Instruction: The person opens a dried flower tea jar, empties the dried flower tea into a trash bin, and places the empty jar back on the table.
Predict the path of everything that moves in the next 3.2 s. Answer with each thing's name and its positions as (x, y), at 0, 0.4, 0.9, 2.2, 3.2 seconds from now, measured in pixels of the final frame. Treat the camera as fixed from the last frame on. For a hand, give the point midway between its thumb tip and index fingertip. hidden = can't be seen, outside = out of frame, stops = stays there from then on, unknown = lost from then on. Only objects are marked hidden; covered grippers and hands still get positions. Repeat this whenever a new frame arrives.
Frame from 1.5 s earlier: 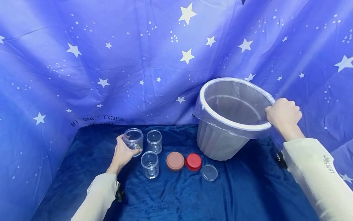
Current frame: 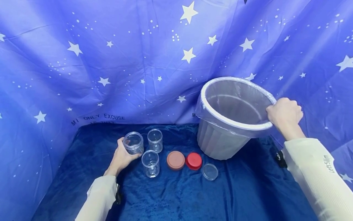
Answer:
left hand: (136, 147) (136, 148) (136, 148) (135, 149) (127, 139)
right hand: (282, 110) (282, 110) (283, 110) (284, 100) (287, 99)

